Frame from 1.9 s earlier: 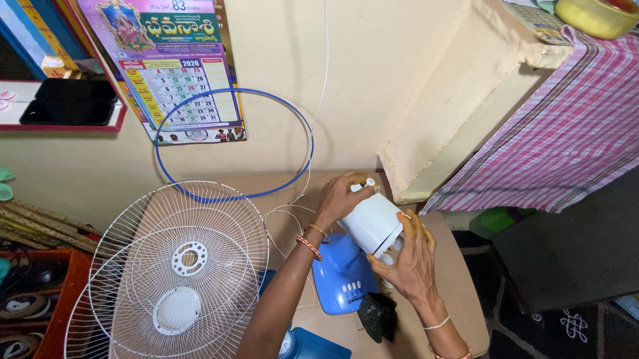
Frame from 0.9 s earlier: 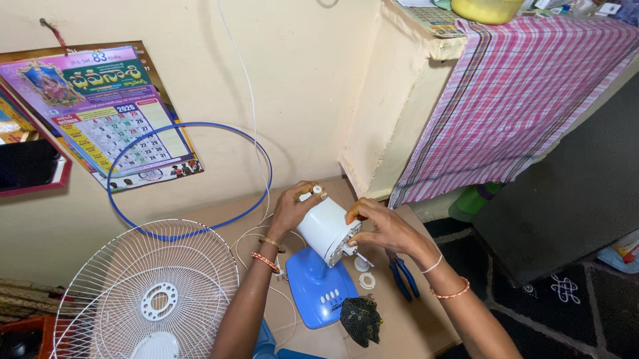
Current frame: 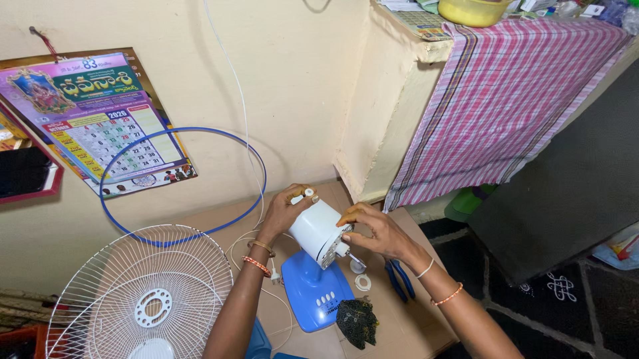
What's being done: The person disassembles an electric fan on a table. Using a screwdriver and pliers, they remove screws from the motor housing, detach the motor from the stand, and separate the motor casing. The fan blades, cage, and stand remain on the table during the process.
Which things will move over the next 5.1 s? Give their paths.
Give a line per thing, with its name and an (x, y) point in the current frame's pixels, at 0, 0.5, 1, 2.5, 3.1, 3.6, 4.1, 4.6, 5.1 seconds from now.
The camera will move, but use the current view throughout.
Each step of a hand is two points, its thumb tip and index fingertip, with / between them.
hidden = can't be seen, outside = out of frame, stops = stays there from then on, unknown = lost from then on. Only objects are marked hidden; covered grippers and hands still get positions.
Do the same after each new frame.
right hand: (345, 239)/(340, 225) (343, 237)/(343, 225) (348, 239)/(351, 221) (344, 246)/(344, 235) (342, 243)/(341, 228) (342, 256)/(360, 227) (316, 268)/(344, 212) (320, 260)/(336, 213) (324, 261)/(337, 212)

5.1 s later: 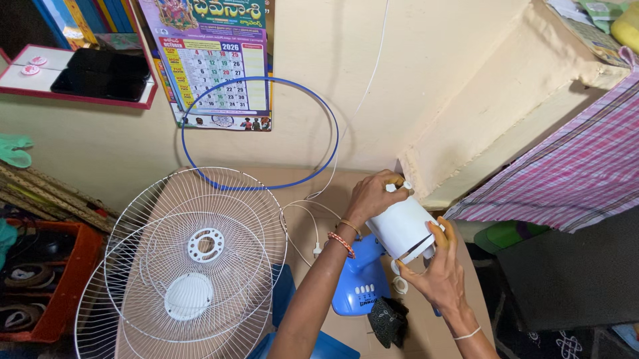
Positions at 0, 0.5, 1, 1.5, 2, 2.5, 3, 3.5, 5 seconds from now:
table fan body with white motor housing and blue base: (398, 231) (399, 232) (400, 226) (399, 228) (401, 228) (399, 226) (400, 226) (427, 228) (437, 226)
left hand: (407, 192)/(402, 187) (404, 197)/(402, 188) (392, 194)/(400, 183) (394, 194)/(401, 185) (392, 194)/(397, 184) (388, 192)/(400, 183) (388, 184)/(394, 178) (433, 265)/(417, 231) (445, 253)/(416, 225)
right hand: (398, 265)/(433, 222) (400, 266)/(434, 222) (400, 270)/(436, 226) (397, 270)/(443, 225) (395, 268)/(435, 224) (396, 267)/(437, 223) (432, 268)/(436, 229) (454, 254)/(445, 239) outside

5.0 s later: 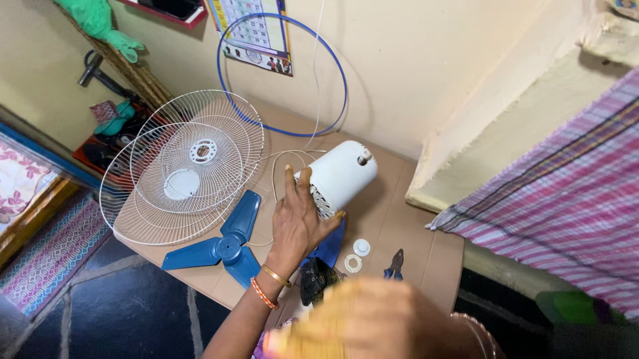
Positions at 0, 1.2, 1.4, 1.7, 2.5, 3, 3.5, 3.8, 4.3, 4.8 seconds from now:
left hand: (341, 217)/(305, 168) (341, 222)/(315, 167) (335, 224)/(317, 169) (329, 212)/(325, 177) (337, 208)/(326, 185) (333, 210)/(324, 187) (332, 210)/(323, 184) (333, 210)/(321, 184) (332, 209)/(324, 184) (339, 210)/(345, 194)
right hand: outside (345, 210)/(325, 172) (341, 211)/(329, 167) (343, 221)/(331, 168) (353, 209)/(354, 202) (353, 213)/(355, 207) (346, 215)/(353, 210) (349, 215)/(357, 216) (352, 211)/(361, 208) (346, 212)/(354, 202)

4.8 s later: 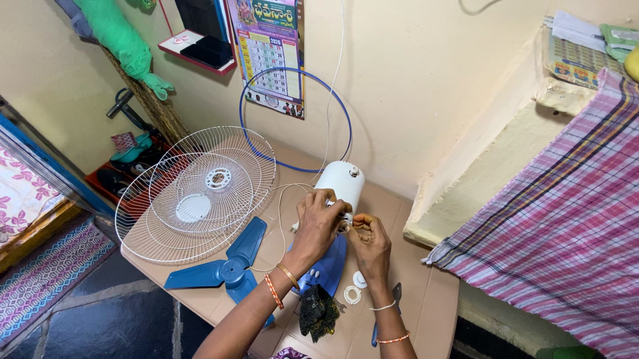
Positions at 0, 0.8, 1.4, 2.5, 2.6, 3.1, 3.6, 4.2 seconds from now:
left hand: (344, 223)/(349, 208) (343, 223)/(348, 204) (345, 224)/(351, 208) (347, 221)/(347, 212) (346, 221)/(347, 211) (334, 214)/(341, 203) stops

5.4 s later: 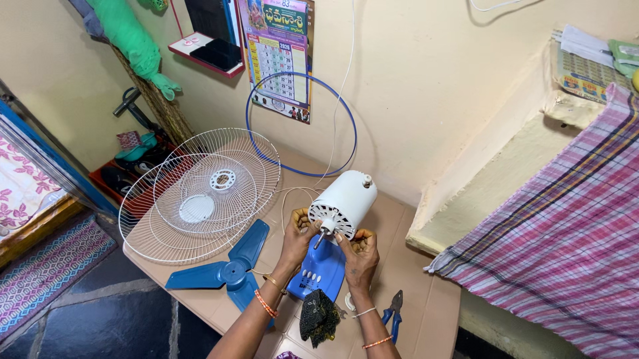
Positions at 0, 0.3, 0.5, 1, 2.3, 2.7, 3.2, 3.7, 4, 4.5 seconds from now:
left hand: (322, 222)/(315, 213) (316, 234)/(311, 227) (324, 239)/(331, 236) (330, 241)/(334, 235) (327, 241)/(331, 236) (322, 238)/(327, 234) (321, 239)/(325, 236) (345, 250)/(317, 188) (347, 241)/(326, 186) (339, 244)/(327, 189)
right hand: (340, 235)/(353, 238) (343, 242)/(351, 239) (368, 232)/(368, 222) (331, 199)/(325, 183) (339, 193)/(333, 185) (358, 212)/(350, 189) (349, 244)/(345, 193) (348, 249)/(344, 196) (348, 243)/(344, 196) (346, 242)/(341, 197)

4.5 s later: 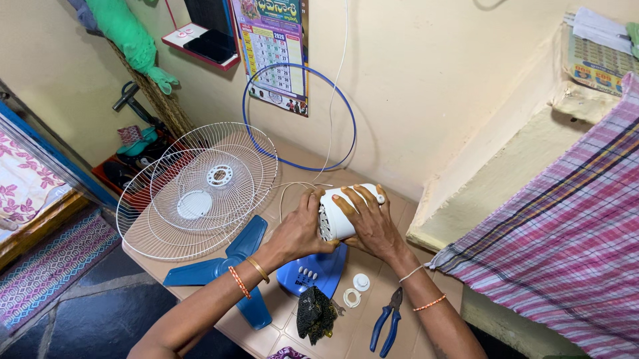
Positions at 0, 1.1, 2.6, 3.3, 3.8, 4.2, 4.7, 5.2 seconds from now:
table fan body with white motor housing and blue base: (338, 217) (329, 207) (295, 190) (316, 209) (324, 196) (321, 190) (336, 208) (333, 203)
left hand: (335, 246)/(321, 189) (340, 243)/(347, 231) (281, 210)/(284, 159) (314, 227)/(296, 192) (305, 208)/(298, 195) (306, 218)/(300, 205) (310, 226)/(307, 211) (316, 229)/(315, 215)
right hand: (343, 243)/(336, 197) (349, 228)/(331, 189) (300, 213)/(291, 164) (337, 226)/(313, 189) (351, 204)/(329, 172) (341, 190)/(322, 169) (356, 225)/(360, 193) (316, 230)/(332, 194)

